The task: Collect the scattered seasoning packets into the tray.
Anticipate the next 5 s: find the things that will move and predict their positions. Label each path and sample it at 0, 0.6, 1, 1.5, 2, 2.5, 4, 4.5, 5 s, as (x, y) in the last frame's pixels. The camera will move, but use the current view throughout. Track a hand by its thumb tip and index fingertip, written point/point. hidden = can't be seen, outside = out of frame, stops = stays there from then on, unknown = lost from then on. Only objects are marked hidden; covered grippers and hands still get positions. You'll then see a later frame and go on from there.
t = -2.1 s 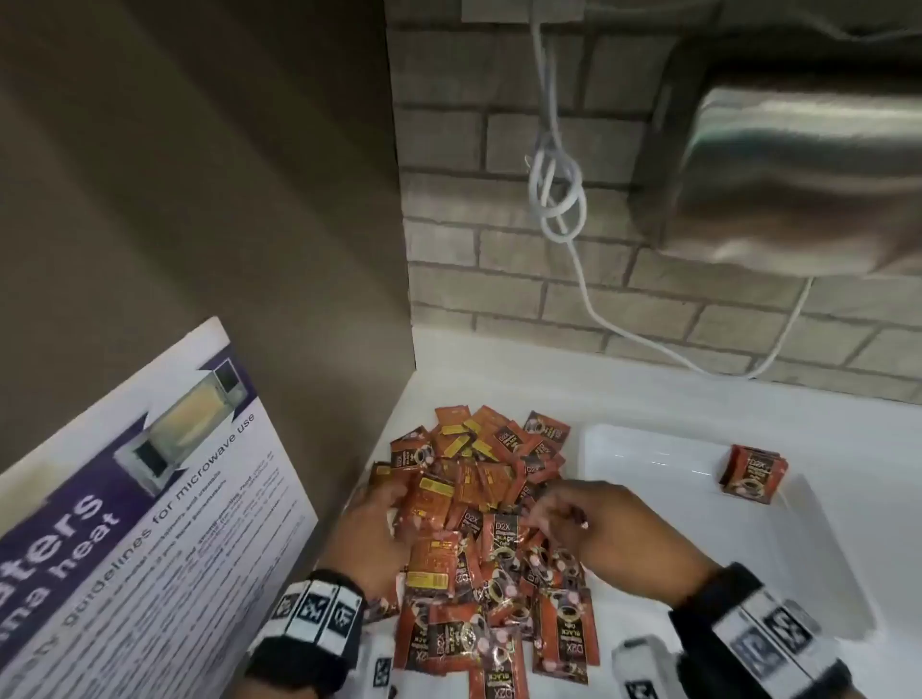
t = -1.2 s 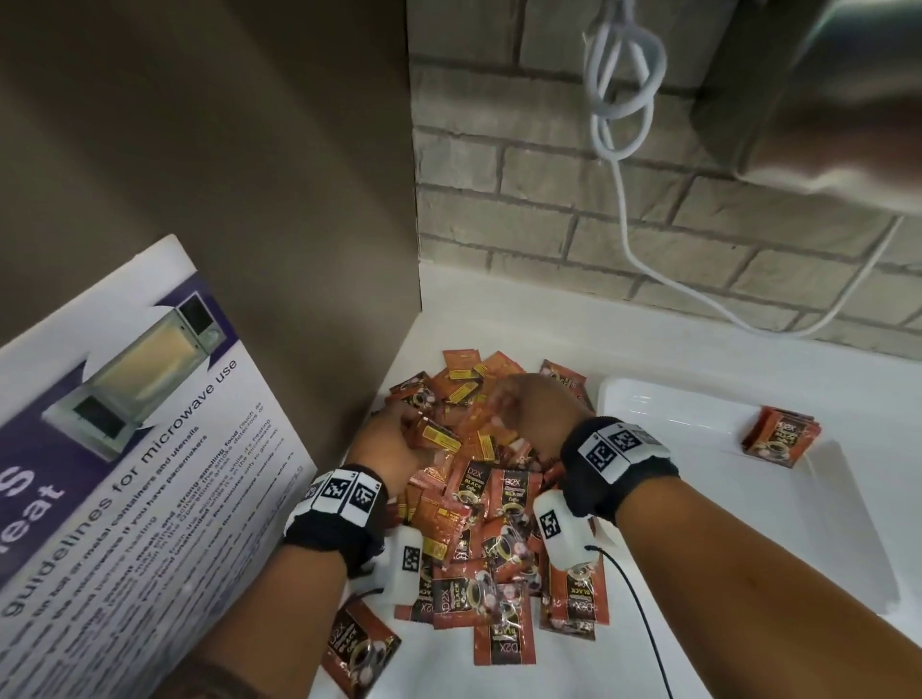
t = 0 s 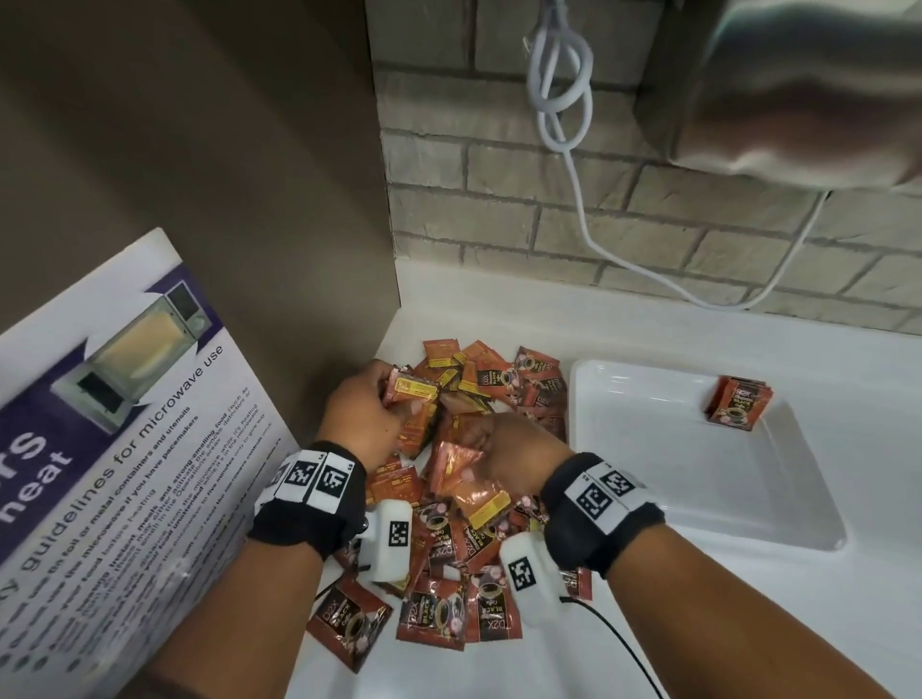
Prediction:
bunch of orange seasoning packets: (412, 398) (405, 405) (502, 377) (620, 451) hidden hidden hidden hidden hidden
bunch of orange seasoning packets: (455, 461) (452, 457) (622, 415) (662, 474) (621, 471) (621, 471) (621, 471) hidden hidden
bunch of orange seasoning packets: hidden hidden hidden hidden hidden (448, 362) (455, 329) (613, 436) (619, 457)
bunch of orange seasoning packets: hidden hidden hidden hidden hidden (481, 357) (642, 365) (652, 466) hidden
left hand: (417, 402)/(406, 387) (414, 411)/(402, 394) (511, 377)/(494, 363) (623, 459)/(616, 429) (473, 363)/(460, 348) (452, 373)/(435, 328) (453, 337)/(465, 307) (616, 434)/(620, 405) (634, 444)/(610, 429)
right hand: (465, 474)/(464, 441) (457, 470)/(468, 456) (627, 407)/(639, 408) (664, 466)/(671, 466) (602, 384)/(594, 391) (490, 376)/(495, 349) (640, 366)/(644, 374) (647, 457)/(637, 450) (652, 414)/(645, 405)

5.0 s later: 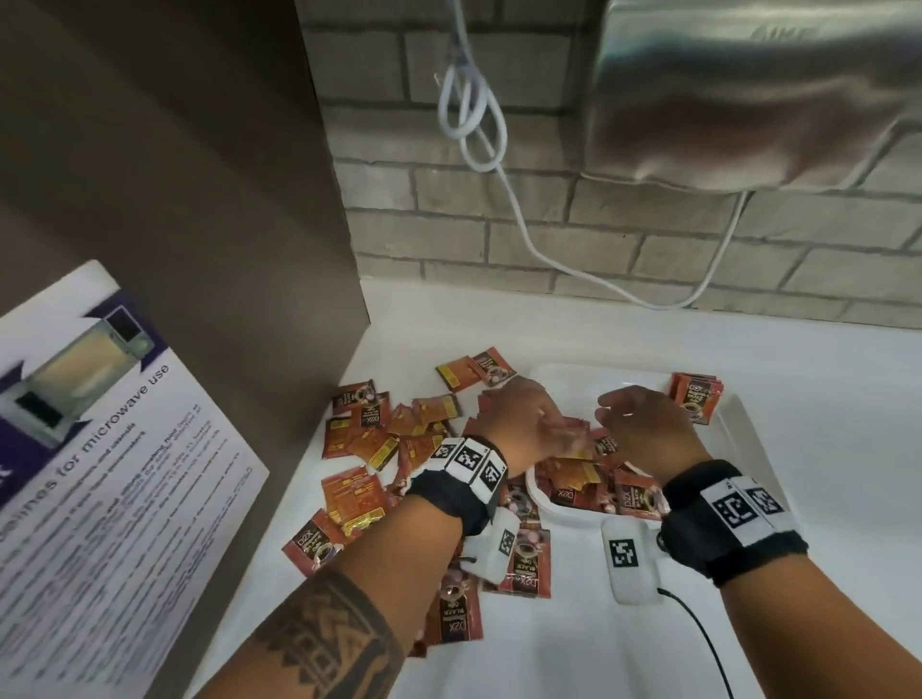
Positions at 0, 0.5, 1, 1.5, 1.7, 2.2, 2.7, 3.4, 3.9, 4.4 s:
bunch of orange seasoning packets: hidden hidden hidden hidden hidden (467, 372) (569, 424) hidden hidden hidden
bunch of orange seasoning packets: hidden hidden (405, 437) (408, 443) (413, 434) (576, 392) (605, 464) hidden hidden hidden
bunch of orange seasoning packets: hidden hidden hidden hidden hidden hidden hidden hidden (504, 397) (410, 394)
left hand: (578, 440)/(558, 428) (376, 465)/(367, 384) (377, 470)/(396, 411) (386, 431)/(388, 411) (394, 430)/(385, 403) (455, 388)/(467, 352) (558, 437)/(556, 405) (499, 428)/(489, 369) (499, 414)/(498, 401) (417, 395)/(406, 390)
right hand: (597, 410)/(592, 403) (432, 419)/(434, 392) (414, 465)/(406, 415) (410, 433)/(414, 418) (420, 415)/(416, 401) (577, 399)/(580, 379) (589, 439)/(604, 459) (546, 441)/(542, 439) (528, 441)/(528, 437) (474, 453)/(472, 426)

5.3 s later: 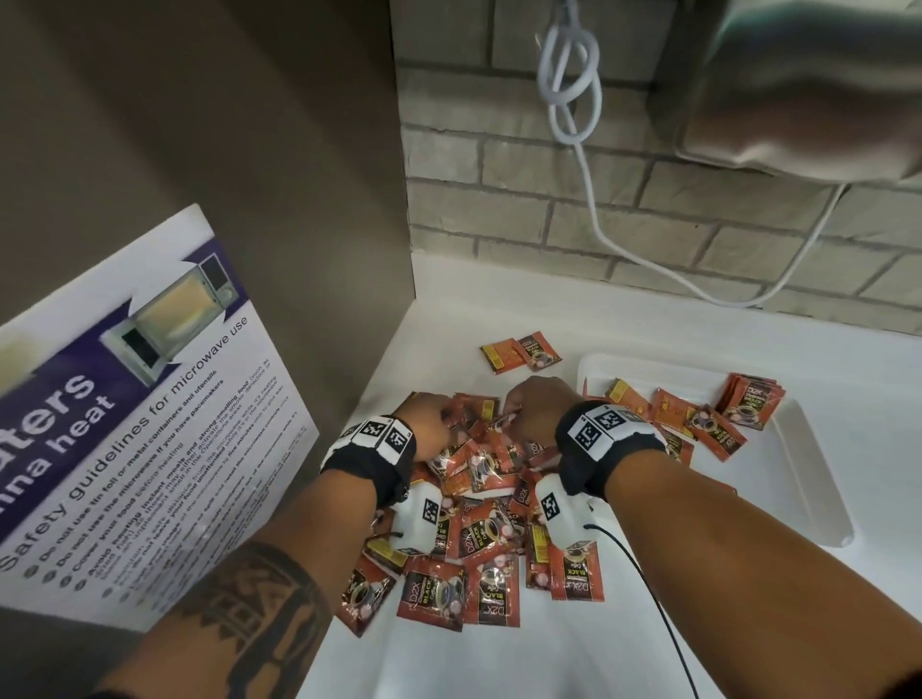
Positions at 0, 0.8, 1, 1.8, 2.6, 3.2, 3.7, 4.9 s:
bunch of orange seasoning packets: (458, 415) (526, 397) (600, 411) (625, 428) hidden hidden hidden hidden
bunch of orange seasoning packets: (506, 422) (660, 410) (659, 435) (672, 457) hidden hidden hidden hidden
bunch of orange seasoning packets: hidden hidden hidden hidden (531, 353) (453, 361) (432, 409) (476, 388)
bunch of orange seasoning packets: hidden hidden hidden hidden hidden hidden (469, 405) (512, 415)
left hand: (462, 434)/(456, 424) (525, 381)/(523, 365) (602, 401)/(587, 372) (622, 426)/(608, 401) (529, 359)/(502, 344) (443, 360)/(438, 353) (427, 417)/(414, 405) (471, 393)/(469, 366)
right hand: (511, 432)/(508, 418) (668, 390)/(666, 403) (677, 427)/(672, 434) (675, 435)/(681, 438) (599, 415)/(582, 426) (496, 425)/(502, 440) (474, 437)/(503, 386) (526, 414)/(525, 410)

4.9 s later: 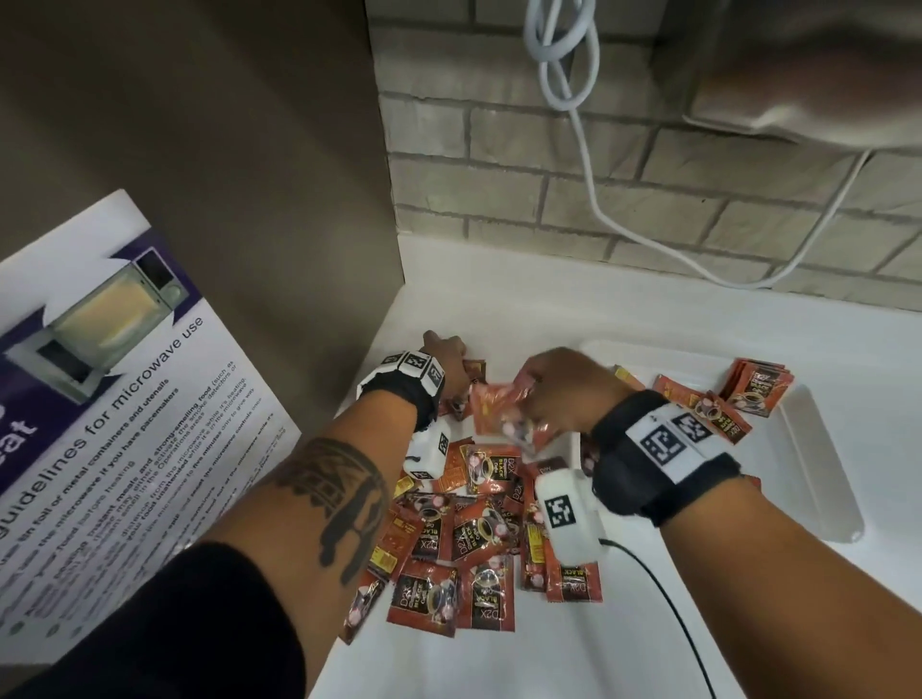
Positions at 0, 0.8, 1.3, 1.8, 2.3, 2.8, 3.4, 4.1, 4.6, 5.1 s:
bunch of orange seasoning packets: (468, 378) (452, 365) (469, 460) (471, 459) (579, 395) (642, 430) hidden hidden hidden hidden
bunch of orange seasoning packets: (504, 409) (475, 446) (552, 374) (644, 399) (644, 444) (674, 456) hidden hidden hidden hidden
bunch of orange seasoning packets: hidden hidden hidden hidden hidden hidden hidden (520, 492) (513, 454) (456, 495)
left hand: (463, 384)/(461, 354) (446, 372)/(439, 361) (458, 467)/(445, 423) (456, 465)/(447, 420) (579, 386)/(570, 362) (630, 442)/(625, 410) (523, 421)/(533, 406) (409, 505)/(385, 425) (406, 465)/(398, 444) (408, 447)/(396, 425)
right hand: (519, 408)/(518, 404) (500, 446)/(494, 442) (555, 378)/(566, 367) (654, 404)/(670, 407) (662, 466)/(655, 434) (661, 495)/(679, 439) (643, 436)/(655, 416) (551, 488)/(516, 465) (519, 438)/(518, 440) (448, 502)/(459, 481)

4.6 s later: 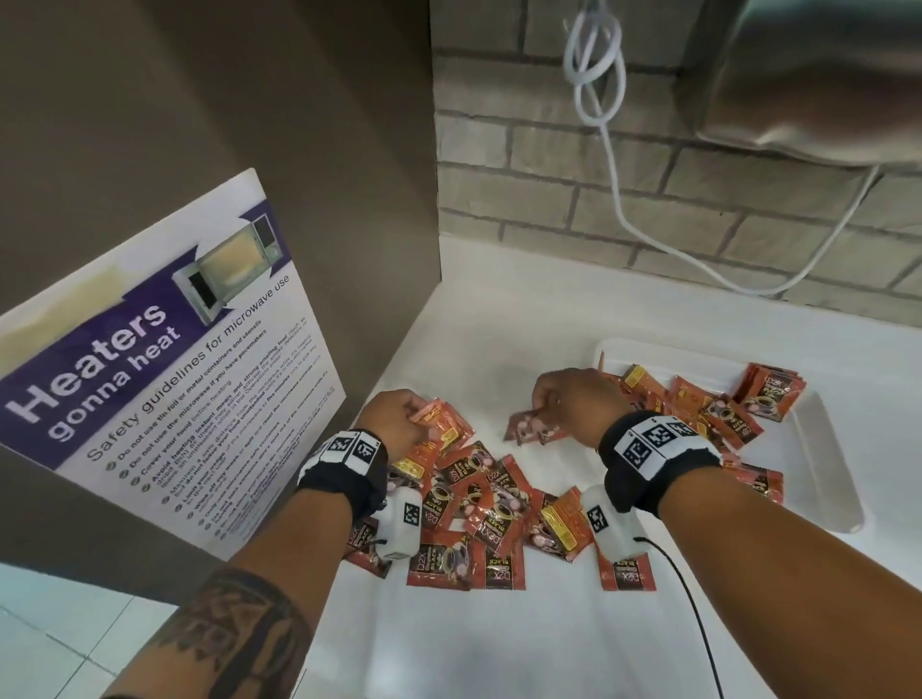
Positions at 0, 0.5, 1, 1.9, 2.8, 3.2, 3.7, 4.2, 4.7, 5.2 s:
bunch of orange seasoning packets: (435, 434) (438, 421) (443, 415) (620, 374) hidden hidden hidden hidden hidden hidden
bunch of orange seasoning packets: (532, 428) (478, 461) (476, 442) (662, 401) hidden hidden hidden hidden hidden hidden
bunch of orange seasoning packets: hidden hidden hidden hidden (508, 488) (520, 494) (510, 475) (499, 483) (507, 480) (623, 379)
bunch of orange seasoning packets: hidden hidden hidden hidden hidden (603, 543) (573, 540) (555, 536) (559, 528) (673, 408)
left hand: (434, 436)/(428, 416) (437, 420)/(427, 400) (443, 420)/(435, 404) (629, 362)/(614, 351) (535, 460)/(530, 419) (517, 516)/(539, 472) (511, 473)/(529, 446) (496, 495)/(507, 451) (497, 497)/(501, 451) (615, 383)/(605, 357)
right hand: (539, 416)/(538, 415) (471, 466)/(481, 451) (468, 446)/(482, 428) (673, 393)/(667, 382) (634, 452)/(613, 442) (631, 595)/(597, 509) (595, 566)/(559, 499) (568, 532)/(533, 481) (563, 529)/(555, 496) (680, 408)/(693, 392)

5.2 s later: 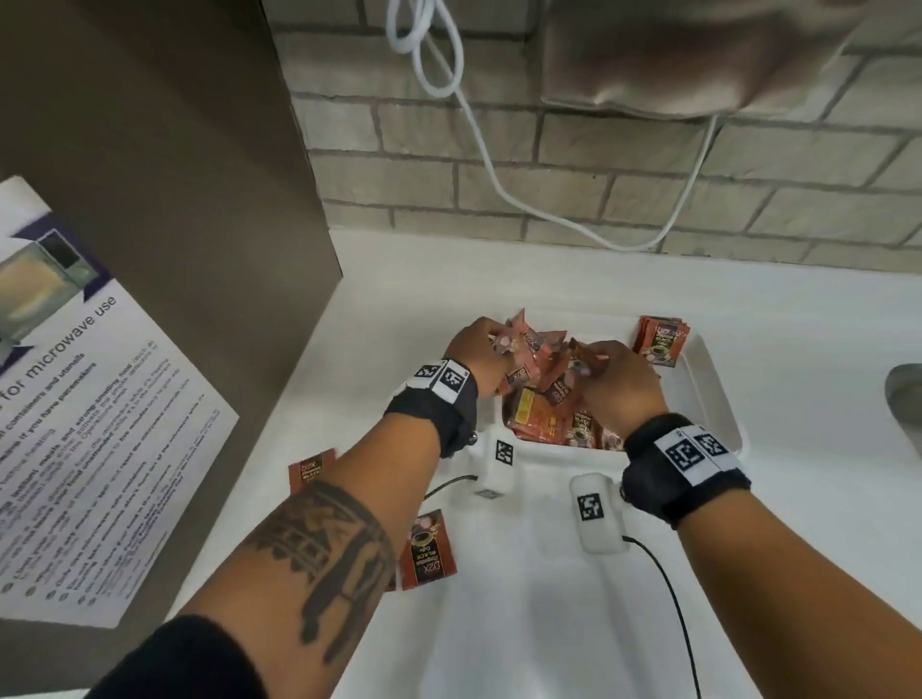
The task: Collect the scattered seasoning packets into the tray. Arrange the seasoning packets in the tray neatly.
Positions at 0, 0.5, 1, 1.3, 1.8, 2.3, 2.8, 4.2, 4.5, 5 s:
white plastic tray: (617, 386) (617, 386) (617, 386) (617, 386) (617, 386) (617, 386) (617, 386) (601, 383) (572, 388) (505, 422)
bunch of orange seasoning packets: hidden hidden (356, 503) (355, 487) (357, 469) (309, 508) (318, 523) hidden hidden hidden
bunch of orange seasoning packets: (426, 549) (426, 549) (425, 547) (424, 515) (363, 563) (374, 517) (393, 493) hidden hidden hidden
left hand: (515, 355)/(505, 331) (523, 346)/(513, 325) (361, 514)/(346, 432) (348, 506)/(342, 453) (346, 509)/(356, 438) (309, 506)/(309, 470) (318, 548)/(314, 503) (570, 435)/(508, 355) (534, 445)/(467, 356) (451, 433)/(396, 370)
right hand: (577, 370)/(589, 352) (575, 378)/(575, 366) (425, 557)/(407, 490) (414, 537)/(414, 490) (367, 590)/(360, 544) (381, 537)/(370, 488) (388, 513)/(389, 474) (677, 419)/(723, 396) (642, 431)/(689, 404) (589, 453)/(627, 422)

